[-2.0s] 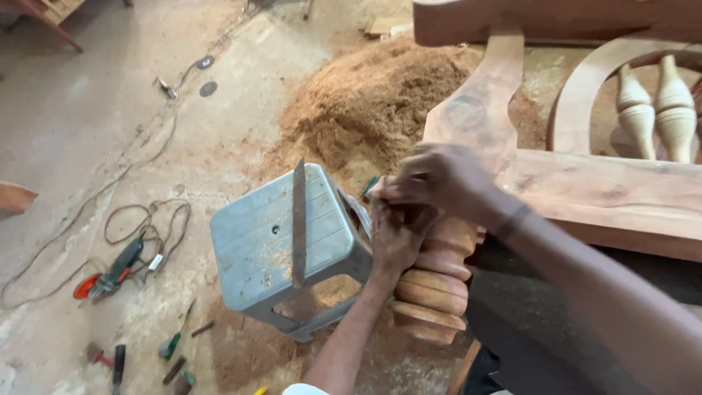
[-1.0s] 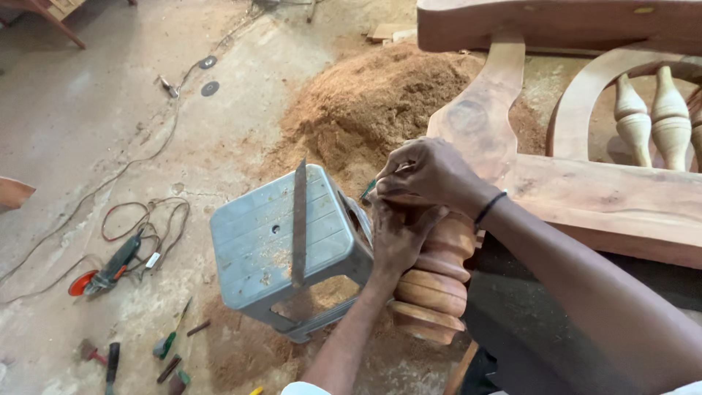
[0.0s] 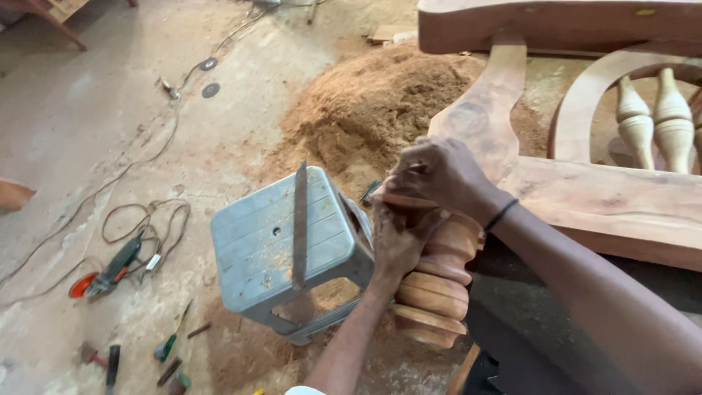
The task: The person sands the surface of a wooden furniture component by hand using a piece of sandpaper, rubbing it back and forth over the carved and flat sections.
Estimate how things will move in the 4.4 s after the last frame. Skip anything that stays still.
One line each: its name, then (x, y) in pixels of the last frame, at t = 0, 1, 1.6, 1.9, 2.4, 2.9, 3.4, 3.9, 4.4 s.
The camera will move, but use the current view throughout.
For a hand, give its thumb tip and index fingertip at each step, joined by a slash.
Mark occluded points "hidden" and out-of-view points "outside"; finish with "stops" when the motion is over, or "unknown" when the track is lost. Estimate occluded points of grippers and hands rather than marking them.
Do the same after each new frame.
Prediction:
folded brown sandpaper: (412, 170) (408, 189) (487, 186) (531, 184) (611, 181) (635, 179) (637, 163) (649, 163) (569, 179)
left hand: (448, 215)/(403, 191) (443, 216)/(406, 184) (440, 215)/(400, 193) (445, 219)/(413, 191) (446, 218)/(374, 181) (496, 264)/(477, 200) (502, 227)/(466, 189) (497, 214)/(469, 198) (492, 219)/(471, 185)
right hand: (395, 180)/(400, 178) (398, 198)/(409, 194) (444, 210)/(463, 208) (397, 196)/(415, 194) (600, 177)/(600, 173) (626, 171)/(629, 162) (626, 179)/(644, 141) (642, 175)/(650, 154) (564, 186)/(559, 169)

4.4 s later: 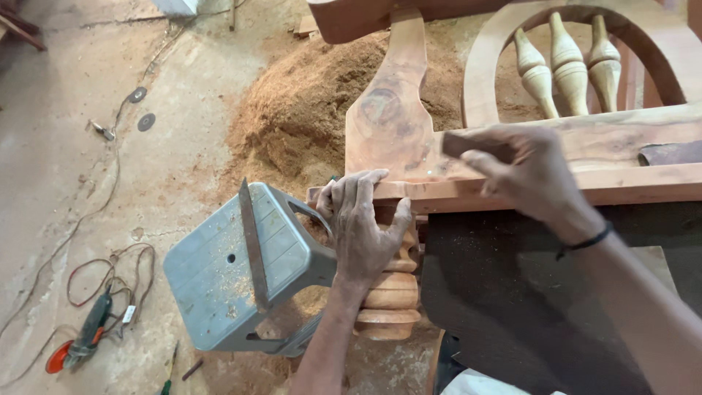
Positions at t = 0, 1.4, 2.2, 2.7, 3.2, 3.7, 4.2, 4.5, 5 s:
folded brown sandpaper: (474, 147) (407, 191) (389, 171) (384, 181) (379, 191) (380, 183) (384, 190) (386, 191) (385, 179)
left hand: (408, 204)/(383, 174) (415, 204)/(357, 165) (407, 198)/(349, 156) (397, 191)/(348, 157) (393, 196)/(344, 159) (396, 199)/(349, 159) (406, 196)/(344, 157) (404, 195)/(343, 160) (400, 201)/(347, 157)
right hand: (470, 156)/(464, 139) (426, 199)/(397, 167) (410, 182)/(404, 181) (405, 202)/(387, 173) (396, 205)/(372, 169) (395, 199)/(380, 165) (398, 209)/(381, 169) (402, 209)/(386, 168) (407, 197)/(385, 162)

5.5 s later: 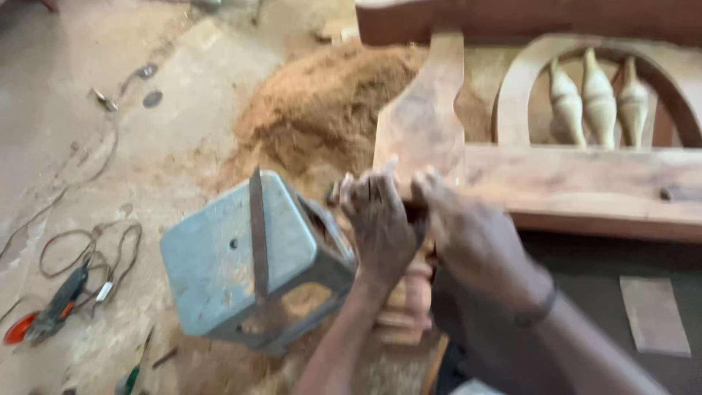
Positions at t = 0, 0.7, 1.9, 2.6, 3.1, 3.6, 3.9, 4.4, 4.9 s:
folded brown sandpaper: (418, 192) hidden (431, 199) (428, 190) (430, 199) (428, 188) stops
left hand: (429, 202)/(389, 161) (452, 215)/(386, 164) (446, 214)/(393, 162) (437, 214)/(393, 164) (450, 211)/(392, 166) (434, 207)/(393, 158) (439, 206)/(395, 160) (434, 207)/(394, 158) (433, 210)/(392, 158)
right hand: (437, 220)/(422, 178) (481, 229)/(455, 196) (442, 222)/(430, 182) (436, 203)/(424, 174) (440, 218)/(427, 179) (438, 201)/(425, 166) (440, 198)/(426, 166) (440, 213)/(426, 182) (439, 206)/(426, 172)

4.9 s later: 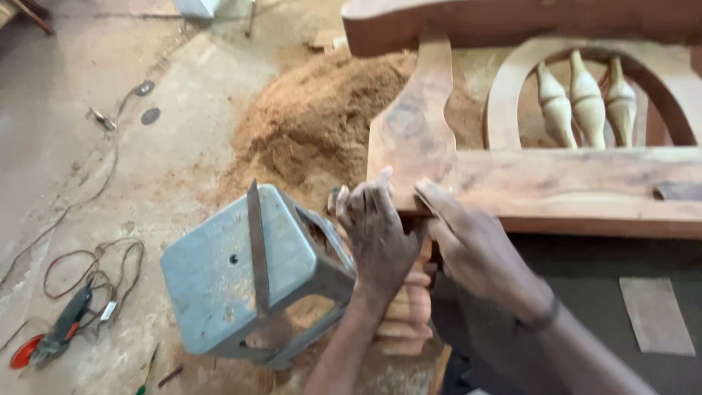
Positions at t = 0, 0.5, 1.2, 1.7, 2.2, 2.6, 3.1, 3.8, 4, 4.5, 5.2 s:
folded brown sandpaper: (423, 201) (415, 191) (463, 183) (429, 203) (416, 198) (420, 205) (406, 200) (397, 202) (394, 203) (386, 205) (347, 201)
left hand: (428, 216)/(385, 167) (428, 210)/(381, 167) (449, 221)/(385, 175) (450, 222)/(387, 170) (434, 213)/(381, 173) (439, 217)/(383, 174) (427, 219)/(378, 175) (409, 202)/(351, 177) (410, 216)/(320, 179) (407, 211)/(317, 179) (403, 206)/(315, 182)
right hand: (434, 212)/(420, 179) (431, 210)/(415, 183) (482, 199)/(463, 172) (448, 220)/(430, 186) (429, 206)/(415, 183) (433, 222)/(417, 181) (425, 210)/(409, 188) (366, 207)/(360, 208) (402, 216)/(371, 197) (400, 211)/(369, 189) (375, 214)/(355, 202)

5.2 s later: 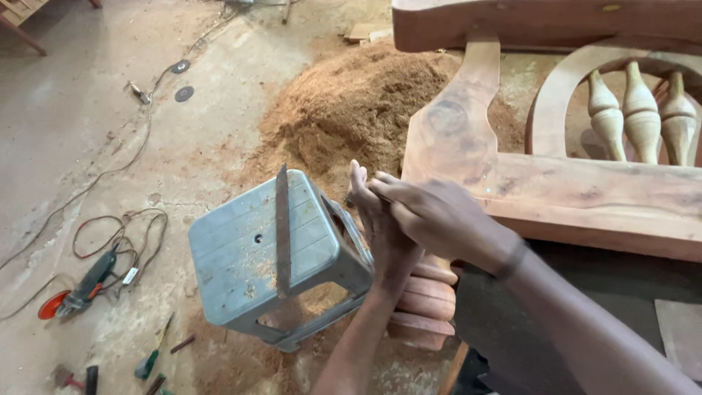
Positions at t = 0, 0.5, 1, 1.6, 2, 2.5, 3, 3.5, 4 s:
folded brown sandpaper: (381, 194) (414, 200) (454, 207) (461, 206) (388, 199) (506, 181) (472, 209) hidden hidden
left hand: (440, 204)/(352, 171) (432, 203)/(356, 171) (461, 211)/(355, 165) (460, 214)/(355, 167) (433, 203)/(359, 169) (463, 220)/(356, 167) (466, 219)/(365, 164) (454, 211)/(364, 165) (461, 215)/(364, 168)
right hand: (410, 210)/(388, 196) (402, 214)/(382, 196) (471, 224)/(436, 192) (476, 223)/(439, 194) (411, 215)/(382, 186) (536, 204)/(510, 171) (491, 227)/(471, 188) (460, 209)/(449, 180) (471, 229)/(460, 193)

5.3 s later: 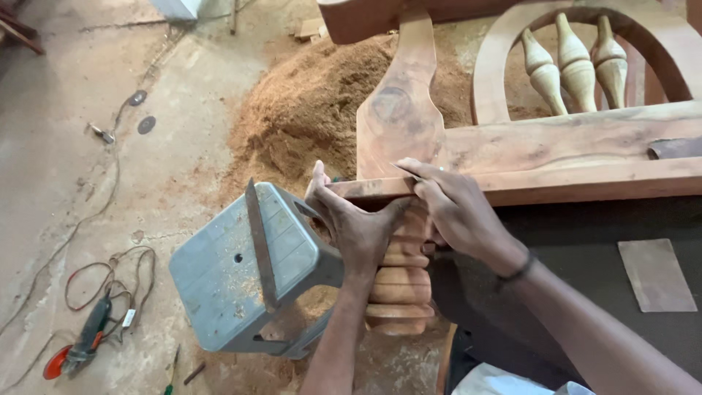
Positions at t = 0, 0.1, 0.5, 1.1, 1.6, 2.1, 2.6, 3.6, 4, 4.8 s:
folded brown sandpaper: (411, 176) (413, 173) (513, 145) (412, 173) (426, 185) (401, 169) (465, 172) (408, 193) (406, 193) (418, 172)
left hand: (416, 198)/(318, 166) (415, 198)/(317, 165) (418, 205)/(318, 168) (417, 202)/(325, 171) (418, 203)/(322, 167) (413, 200)/(323, 168) (414, 204)/(328, 169) (407, 201)/(333, 167) (410, 202)/(331, 169) (410, 205)/(338, 171)
right hand: (432, 194)/(405, 172) (434, 180)/(416, 181) (549, 150)/(515, 131) (430, 193)/(409, 170) (438, 192)/(415, 168) (420, 173)/(396, 162) (464, 179)/(460, 162) (408, 210)/(432, 186) (407, 209)/(433, 186) (417, 188)/(407, 167)

